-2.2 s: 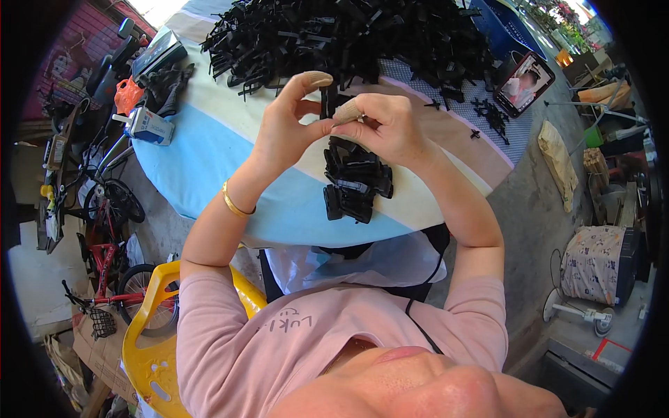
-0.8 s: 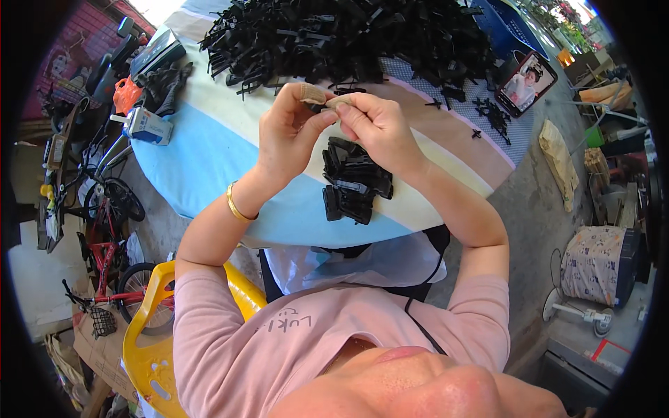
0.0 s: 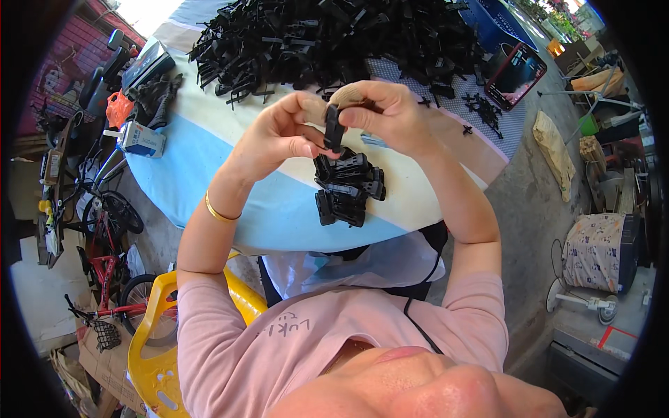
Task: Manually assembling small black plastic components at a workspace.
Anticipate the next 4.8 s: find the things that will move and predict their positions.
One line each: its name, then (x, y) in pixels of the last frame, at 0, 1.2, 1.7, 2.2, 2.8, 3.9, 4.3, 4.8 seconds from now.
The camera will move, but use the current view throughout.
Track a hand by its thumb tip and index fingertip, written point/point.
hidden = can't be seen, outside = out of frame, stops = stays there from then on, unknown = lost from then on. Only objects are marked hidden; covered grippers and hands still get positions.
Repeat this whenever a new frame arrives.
metal nail clipper with blue lever: (371, 136) hidden hidden hidden hidden hidden (366, 139) (357, 141)
black plastic part: (333, 127) (314, 117) (338, 162) hidden hidden hidden hidden hidden
black plastic part: hidden hidden (340, 95) (317, 120) (313, 106) (324, 114) (326, 134) (317, 104)
left hand: (318, 151)/(326, 110) (326, 120)/(320, 106) (354, 174)/(357, 151) (304, 105)/(328, 91) (326, 120)/(314, 93) (334, 128)/(311, 78) (315, 150)/(320, 113) (325, 118)/(313, 103)
right hand: (340, 120)/(331, 104) (334, 115)/(330, 120) (355, 104)/(356, 86) (337, 119)/(323, 99) (333, 107)/(325, 105) (332, 116)/(333, 104) (341, 132)/(328, 115) (337, 113)/(332, 115)

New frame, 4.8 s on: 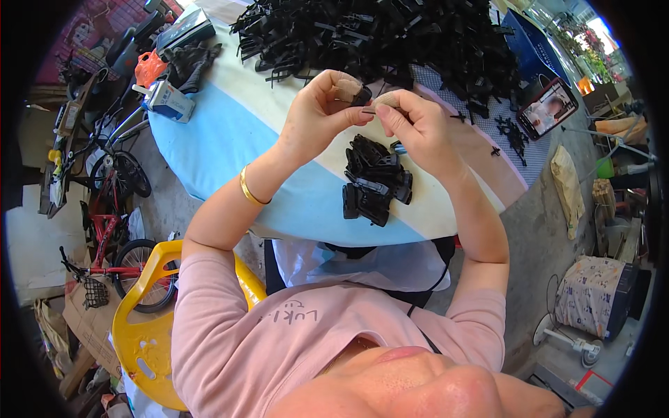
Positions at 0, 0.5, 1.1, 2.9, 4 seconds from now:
metal nail clipper with blue lever: (395, 142) (393, 145) hidden (401, 152) (409, 145)
black plastic part: (362, 97) (355, 108) (372, 150) hidden hidden
black plastic part: hidden hidden (402, 112) (357, 103) (378, 122)
left hand: (368, 113)/(357, 96) (368, 117)/(362, 105) (382, 151)/(387, 134) (368, 115)/(360, 85) (367, 121)/(377, 121)
right hand: (380, 110)/(374, 112) (377, 111)/(375, 117) (399, 122)/(410, 104) (378, 110)/(371, 108) (395, 117)/(384, 104)

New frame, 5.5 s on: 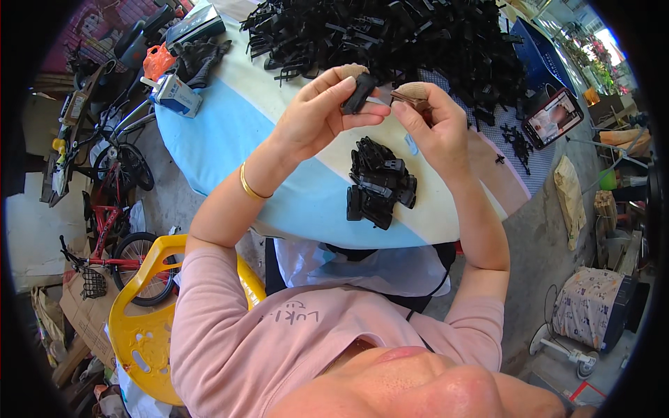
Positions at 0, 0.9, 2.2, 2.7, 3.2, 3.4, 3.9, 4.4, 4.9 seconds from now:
metal nail clipper with blue lever: (410, 107) (409, 139) hidden hidden hidden hidden (413, 132) (399, 147) hidden
black plastic part: (358, 94) (371, 117) (333, 169) stops
black plastic part: hidden hidden hidden hidden (372, 114) (366, 94) (363, 91) (361, 96) (360, 101)
left hand: (353, 83)/(365, 70) (369, 110)/(378, 94) (378, 131)/(383, 127) (369, 94)/(376, 96) (354, 103)/(386, 82) (353, 91)/(375, 65) (367, 108)/(366, 74) (372, 110)/(373, 80) (372, 115)/(366, 94)
right hand: (397, 105)/(396, 97) (394, 108)/(382, 103) (421, 316)/(410, 306) (409, 92)/(406, 82) (375, 118)/(367, 96) (376, 116)/(363, 91) (400, 97)/(389, 91) (382, 105)/(370, 103) (379, 110)/(374, 106)

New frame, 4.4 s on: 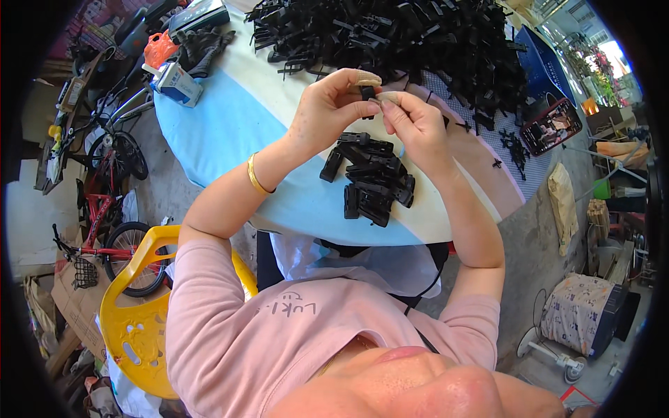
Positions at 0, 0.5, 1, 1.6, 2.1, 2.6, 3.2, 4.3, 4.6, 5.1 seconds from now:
metal nail clipper with blue lever: (400, 146) hidden hidden (424, 130) (417, 136) (419, 140) hidden (430, 111) (410, 117) (407, 117)
black plastic part: (367, 94) (365, 99) (376, 98) (400, 112) (389, 90) (378, 97) (387, 140) stops
black plastic part: hidden hidden hidden hidden hidden hidden (432, 115) (376, 76) (371, 77) (368, 75)
left hand: (376, 108)/(378, 79) (375, 114)/(371, 93) (386, 113)/(385, 64) (388, 114)/(396, 109) (392, 104)/(391, 85) (392, 105)/(390, 87) (393, 122)/(394, 109) (361, 59)/(385, 50) (367, 68)/(388, 53) (360, 64)/(389, 48)
right hand: (386, 104)/(374, 102) (383, 109)/(378, 105) (390, 104)/(390, 95) (410, 108)/(402, 94) (404, 97)/(400, 102) (404, 97)/(400, 102) (433, 132)/(439, 112) (462, 71)/(444, 64) (448, 76)/(427, 73) (430, 72)/(415, 76)

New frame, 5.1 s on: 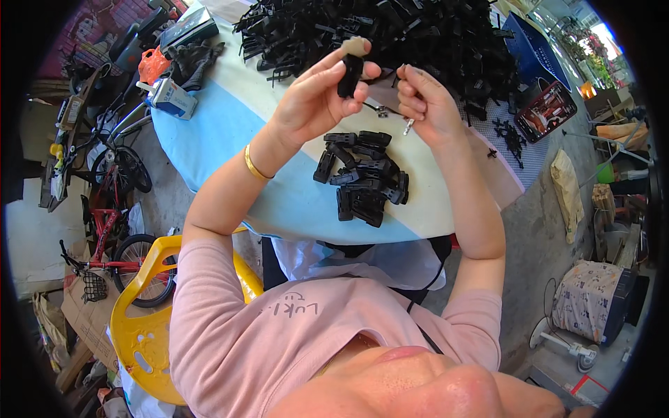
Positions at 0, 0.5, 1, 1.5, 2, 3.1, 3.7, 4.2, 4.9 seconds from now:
metal nail clipper with blue lever: (395, 114) (403, 106) (394, 115) (396, 96) (414, 87) (396, 139) (420, 123) (408, 126) (420, 136)
black plastic part: (350, 76) (354, 78) (358, 76) (338, 60) (356, 74) (362, 88) (393, 99) (369, 103) (365, 102)
left hand: (341, 66)/(369, 47) (339, 70)/(368, 46) (338, 67)/(370, 44) (320, 52)/(349, 32) (351, 71)/(366, 53) (374, 101)/(368, 73) (360, 121)/(375, 79) (371, 112)/(370, 111) (375, 115)/(374, 90)
right hand: (414, 67)/(400, 72) (443, 67)/(427, 75) (426, 69)/(408, 80) (376, 110)/(390, 86) (399, 85)/(400, 74) (383, 99)/(371, 95) (406, 96)/(403, 79) (388, 108)/(380, 97) (403, 98)/(401, 99)

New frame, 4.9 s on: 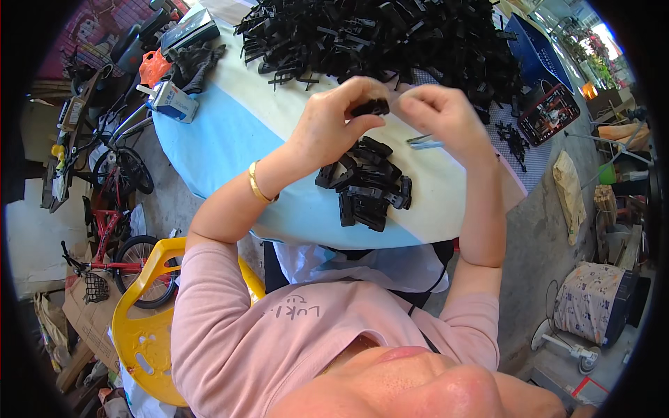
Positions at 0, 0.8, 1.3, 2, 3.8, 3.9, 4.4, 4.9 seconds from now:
metal nail clipper with blue lever: (424, 141) (433, 93) (420, 112) (419, 100) hidden (412, 141) (406, 143) (400, 144)
black plastic part: (370, 108) (397, 160) stops
black plastic part: hidden (393, 74) (383, 101) (367, 83) (376, 112) (389, 111) (375, 138) (376, 99)
left hand: (380, 120)/(378, 94) (372, 100)/(367, 71) (365, 112)/(378, 77) (375, 105)/(378, 60) (375, 122)/(387, 72) (376, 139)/(390, 66) (368, 144)/(364, 130) (377, 117)/(375, 91)
right hand: (408, 102)/(405, 103) (421, 94)/(415, 77) (408, 112)/(400, 95) (399, 100)/(400, 88) (382, 126)/(391, 101) (390, 127)/(396, 104) (387, 152)/(383, 130) (389, 111)/(384, 110)

